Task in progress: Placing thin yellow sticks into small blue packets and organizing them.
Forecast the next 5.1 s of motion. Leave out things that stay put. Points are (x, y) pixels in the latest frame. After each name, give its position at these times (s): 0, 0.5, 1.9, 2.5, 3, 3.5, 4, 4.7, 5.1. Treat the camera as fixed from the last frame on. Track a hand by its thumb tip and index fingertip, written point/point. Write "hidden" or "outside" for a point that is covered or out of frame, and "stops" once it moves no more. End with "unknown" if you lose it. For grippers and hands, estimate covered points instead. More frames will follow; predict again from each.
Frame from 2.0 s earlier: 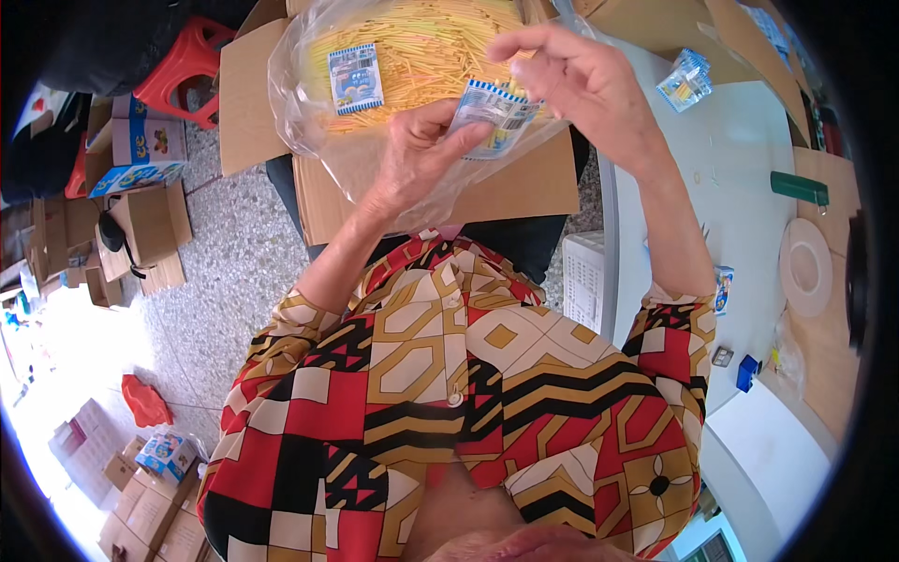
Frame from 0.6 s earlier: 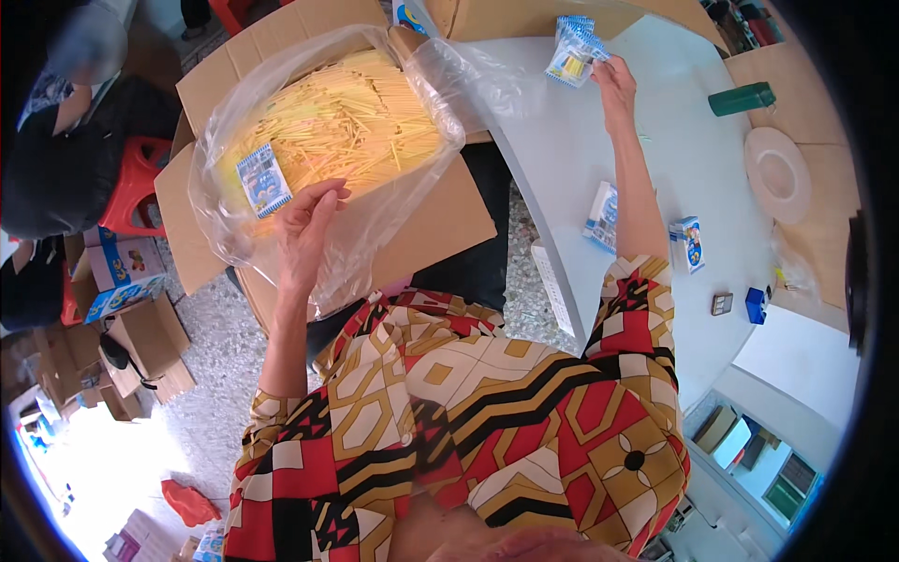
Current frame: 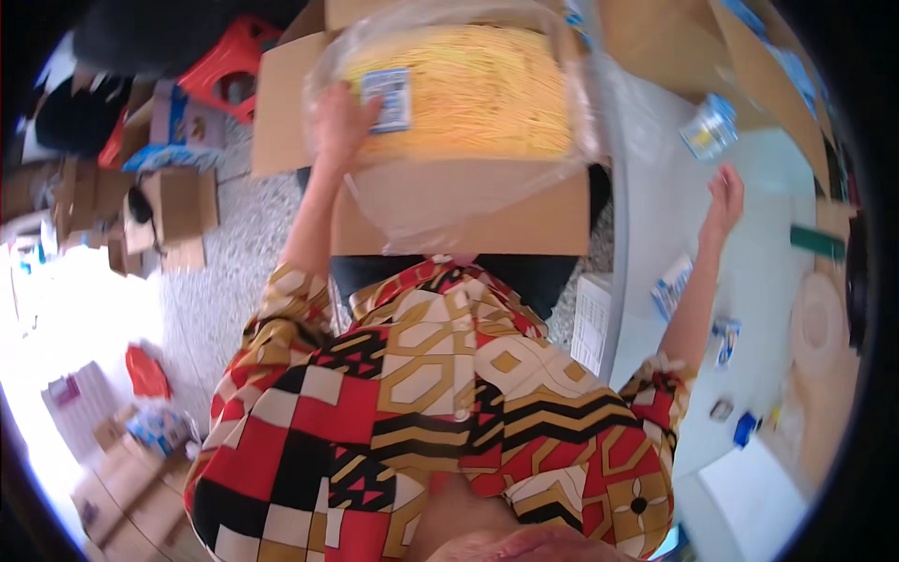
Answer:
small blue packet: hidden (392, 101) (466, 133) (482, 124) (472, 131) (468, 130) (470, 132) (489, 141) (508, 146)
small blue packet: hidden hidden hidden (450, 119) (437, 127) (436, 127) (439, 127) (456, 141) (471, 145)
left hand: (374, 102)/(342, 88) (382, 94)/(362, 92) (472, 146)/(466, 141) (471, 140)/(463, 125) (456, 147)/(442, 135) (456, 148)/(440, 140) (462, 149)/(450, 136) (474, 164)/(453, 157) (490, 167)/(465, 159)
right hand: (716, 177)/(722, 166) (670, 158)/(668, 148) (494, 128)/(503, 114) (514, 135)/(516, 101) (574, 129)/(575, 122) (555, 131)/(557, 120) (566, 132)/(563, 124) (569, 123)/(571, 117) (541, 122)/(541, 106)

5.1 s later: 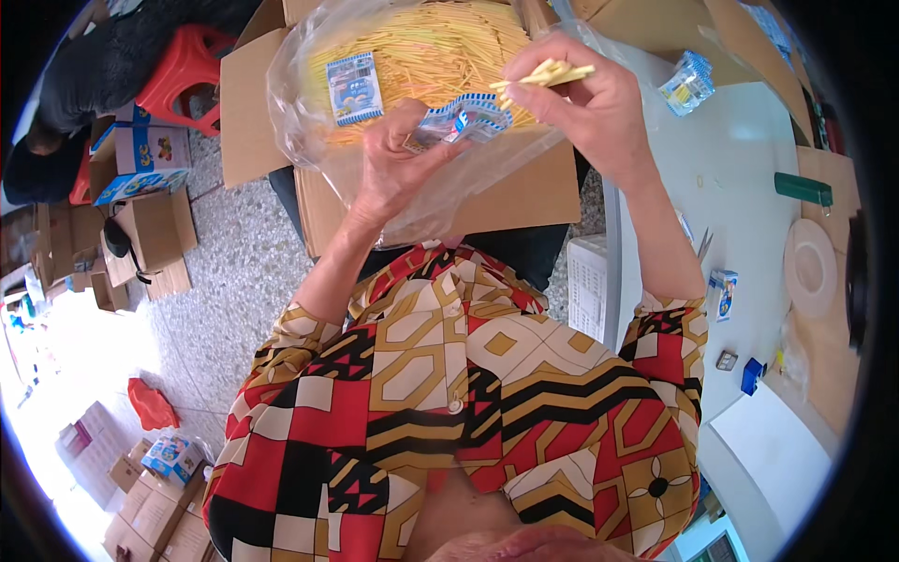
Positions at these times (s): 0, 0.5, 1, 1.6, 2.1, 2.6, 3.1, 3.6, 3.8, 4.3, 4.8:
small blue packet: (480, 121) (468, 119) (483, 104) (497, 103) (660, 108) (679, 96) (687, 92) stops
small blue packet: (440, 124) (436, 126) (444, 103) (451, 94) (430, 87) (439, 89) (499, 105) (500, 104) (503, 111) (487, 110) (480, 111)
bunch of thin yellow sticks: (544, 77) (519, 100) (497, 83) (498, 91) (645, 111) (671, 102) hidden hidden hidden hidden hidden
left hand: (462, 144)/(435, 139) (465, 142)/(440, 132) (474, 130)/(466, 111) (467, 104)/(477, 91) (423, 85)/(437, 86) (434, 86)/(447, 82) (488, 106)/(495, 108) (483, 134)/(479, 129) (478, 134)/(473, 130) (474, 137)/(463, 132) (470, 139)/(454, 138)
right hand: (513, 93)/(511, 76) (498, 121)/(493, 105) (531, 82)/(514, 43) (535, 93)/(538, 82) (681, 113)/(684, 107) (694, 102)/(696, 97) (573, 92)/(567, 68) (519, 104)/(526, 91) (525, 112)/(530, 82) (534, 124)/(534, 90) (505, 132)/(509, 116)

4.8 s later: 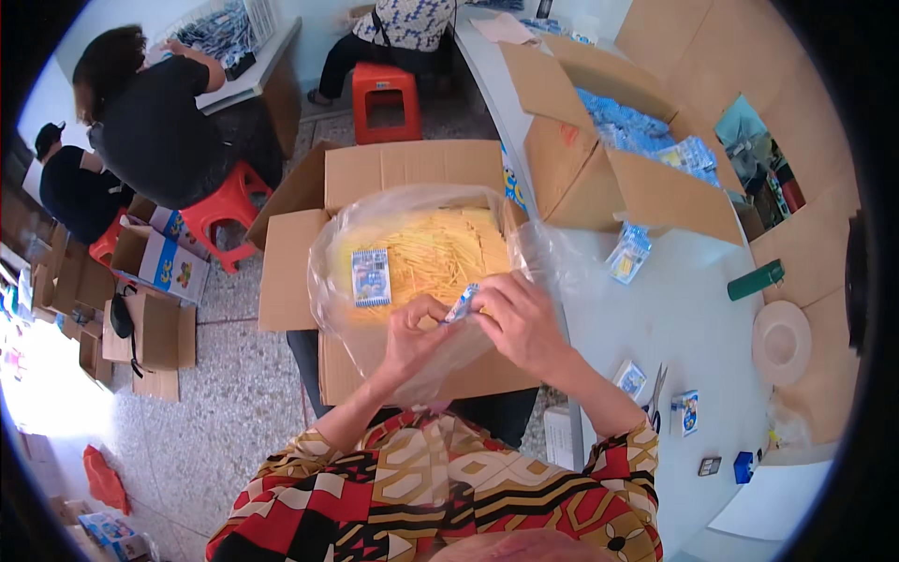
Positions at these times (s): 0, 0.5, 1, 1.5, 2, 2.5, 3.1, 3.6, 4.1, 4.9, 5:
small blue packet: (462, 303) (464, 319) (462, 339) (437, 324) (431, 314) (441, 312) (442, 323) (439, 308) (440, 314) (455, 312) (458, 314)
bunch of thin yellow sticks: hidden hidden hidden hidden hidden hidden hidden hidden (496, 290) (509, 276) (498, 292)
left hand: (455, 324)/(443, 323) (455, 331)/(446, 326) (454, 343)/(454, 333) (438, 338)/(436, 332) (424, 332)/(421, 330) (436, 330)/(436, 323) (437, 338)/(437, 328) (439, 323)/(437, 321) (439, 328)/(437, 325) (452, 329)/(447, 325) (455, 329)/(450, 325)
right hand: (479, 319)/(481, 307) (479, 322)/(475, 307) (470, 349)/(470, 342) (509, 289)/(498, 279) (496, 294)/(488, 290) (502, 293)/(502, 288) (497, 301)/(495, 298) (502, 296)/(505, 291) (500, 296)/(495, 289) (501, 279)/(499, 275) (490, 294)/(487, 289)

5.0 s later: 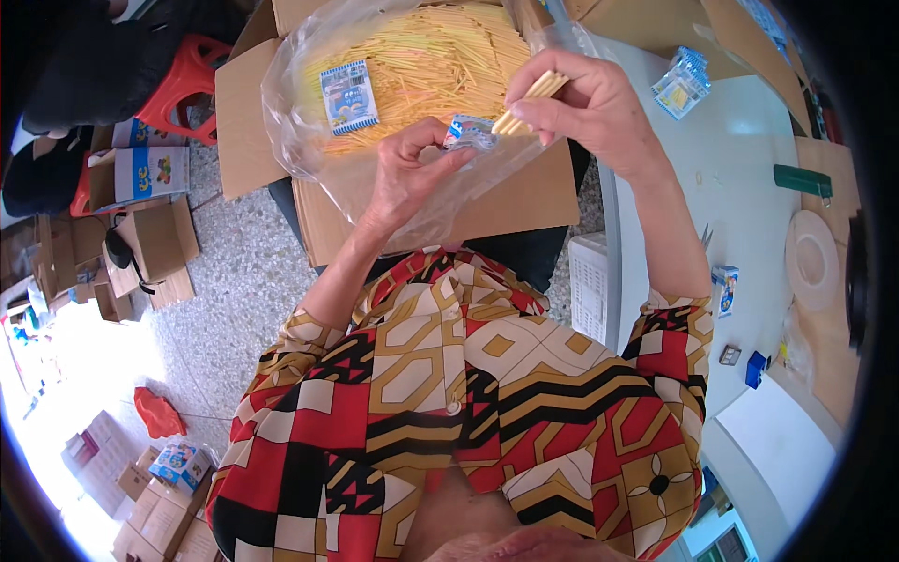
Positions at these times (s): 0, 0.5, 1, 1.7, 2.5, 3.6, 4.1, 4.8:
small blue packet: (471, 135) (477, 138) (486, 124) (453, 119) (465, 124) (484, 132) (478, 118) (511, 102)
bunch of thin yellow sticks: (530, 104) (511, 104) hidden hidden hidden hidden hidden hidden
bunch of thin yellow sticks: hidden hidden hidden hidden (546, 70) (522, 102) (510, 79) hidden
left hand: (468, 155)/(461, 150) (474, 159)/(464, 149) (475, 148)/(474, 135) (442, 138)/(447, 126) (450, 141)/(454, 128) (465, 144)/(477, 135) (458, 123)/(480, 118) (453, 86)/(480, 79)
right hand: (517, 107)/(511, 100) (494, 122)/(495, 113) (500, 96)/(481, 82) (524, 117)/(510, 106) (546, 76)/(536, 65) (522, 105)/(514, 96) (525, 79)/(509, 49) (548, 103)/(547, 99)

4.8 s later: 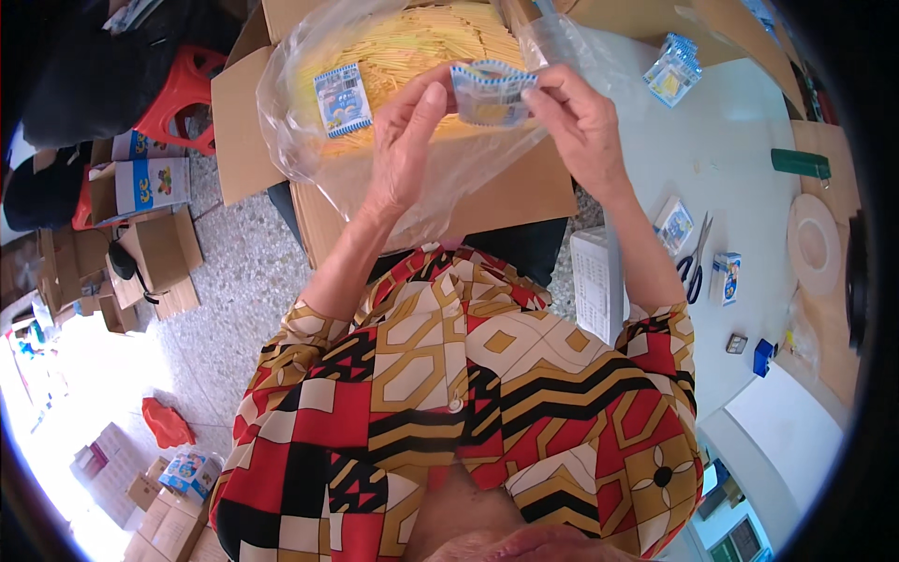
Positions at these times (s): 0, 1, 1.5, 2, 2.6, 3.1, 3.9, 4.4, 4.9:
small blue packet: (493, 96) (514, 113) (530, 112) (687, 94) (667, 79) stops
pair of small blue packets: hidden hidden hidden hidden hidden (341, 100) (367, 89) (419, 109) (415, 113)
left hand: (438, 84)/(465, 77) (494, 75)/(496, 63) (498, 76)/(514, 66) (422, 88)/(438, 81) (337, 87)/(330, 75) (351, 98)/(308, 87) (352, 88)/(338, 93) (417, 108)/(409, 106) (426, 114)/(427, 95)
right hand: (534, 96)/(532, 93) (529, 111)/(526, 106) (545, 109)/(544, 105) (690, 94)/(690, 88) (679, 104)/(693, 98) (524, 124)/(519, 115) (475, 111)/(469, 98) (437, 86)/(444, 87) (440, 88)/(450, 82)

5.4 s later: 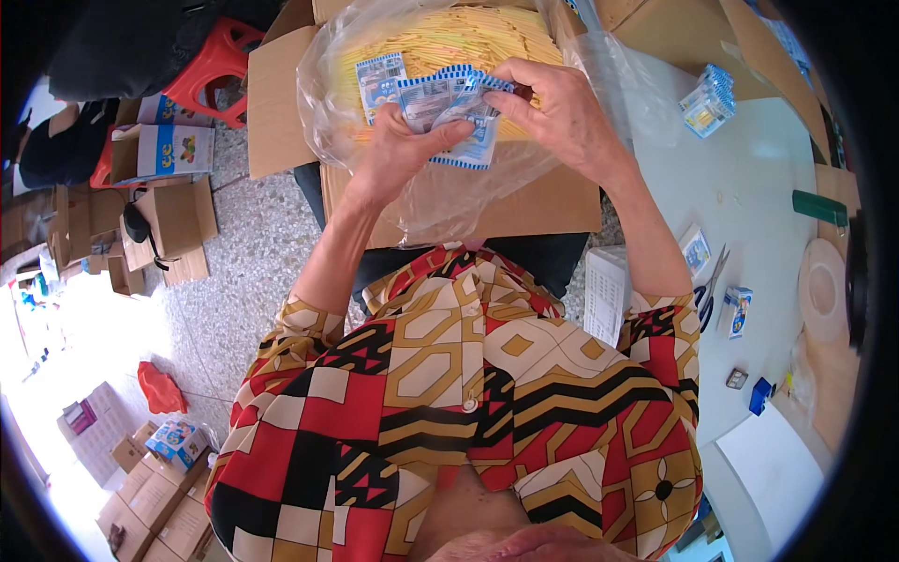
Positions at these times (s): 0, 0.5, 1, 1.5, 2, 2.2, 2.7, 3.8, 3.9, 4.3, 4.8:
pair of small blue packets: (452, 114) (454, 127) (468, 139) (466, 137) (472, 132) (468, 132) (488, 135) (495, 146) (498, 146) stops
left hand: (468, 130)/(467, 102) (474, 145)/(466, 111) (485, 156)/(482, 124) (477, 154)/(478, 136) (486, 152)/(479, 141) (490, 152)/(481, 143) (497, 154)/(488, 148) (490, 153)/(489, 143) (489, 151)/(489, 142) (500, 157)/(496, 148) (507, 158)/(510, 144)
right hand: (494, 104)/(496, 86) (510, 126)/(498, 94) (513, 129)/(521, 110) (510, 150)/(511, 134) (508, 155)/(506, 138) (505, 150)/(500, 134) (530, 156)/(529, 139) (546, 155)/(550, 130) (553, 152)/(557, 123) (545, 156)/(546, 128) (549, 144)/(559, 118)

